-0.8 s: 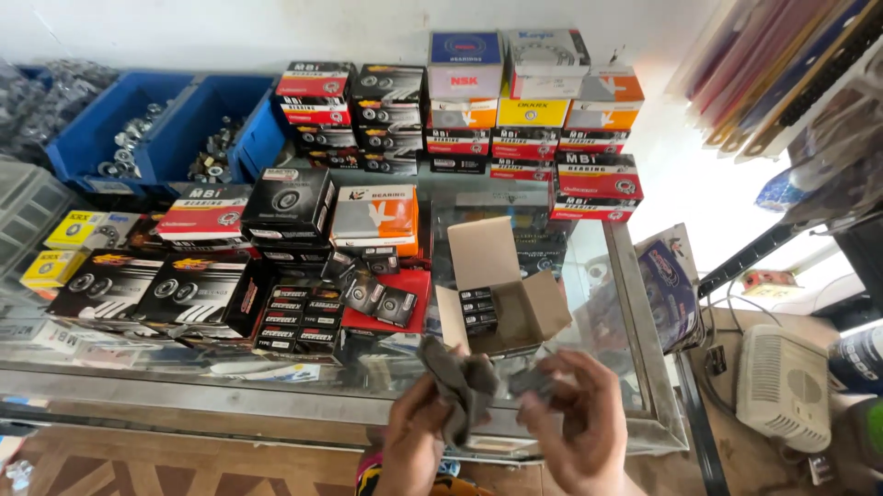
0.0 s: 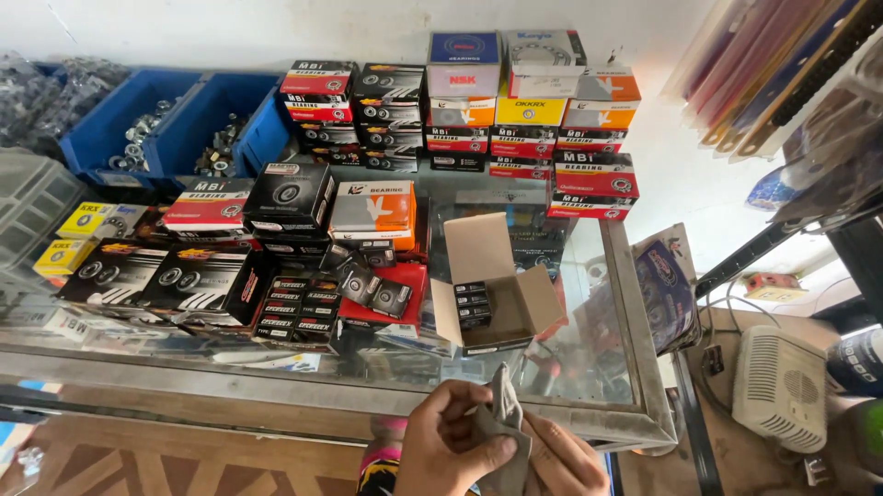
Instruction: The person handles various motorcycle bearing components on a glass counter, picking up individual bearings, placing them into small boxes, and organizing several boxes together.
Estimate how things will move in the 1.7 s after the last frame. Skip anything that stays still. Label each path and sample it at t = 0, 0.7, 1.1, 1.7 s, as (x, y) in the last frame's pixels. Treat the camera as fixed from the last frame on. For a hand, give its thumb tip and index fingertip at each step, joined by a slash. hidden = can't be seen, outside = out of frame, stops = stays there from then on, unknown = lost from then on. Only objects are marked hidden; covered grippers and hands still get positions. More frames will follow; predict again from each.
grey cloth: (504, 424) (494, 393) (500, 389) (471, 364)
small black bearing box: (527, 392) (530, 404) (521, 396) (536, 370)
left hand: (505, 444)/(488, 405) (499, 403)/(495, 379) (497, 381)/(514, 384) (473, 380)/(472, 360)
right hand: (516, 442)/(514, 415) (534, 412)/(527, 375) (525, 407)/(513, 365) (530, 393)/(535, 365)

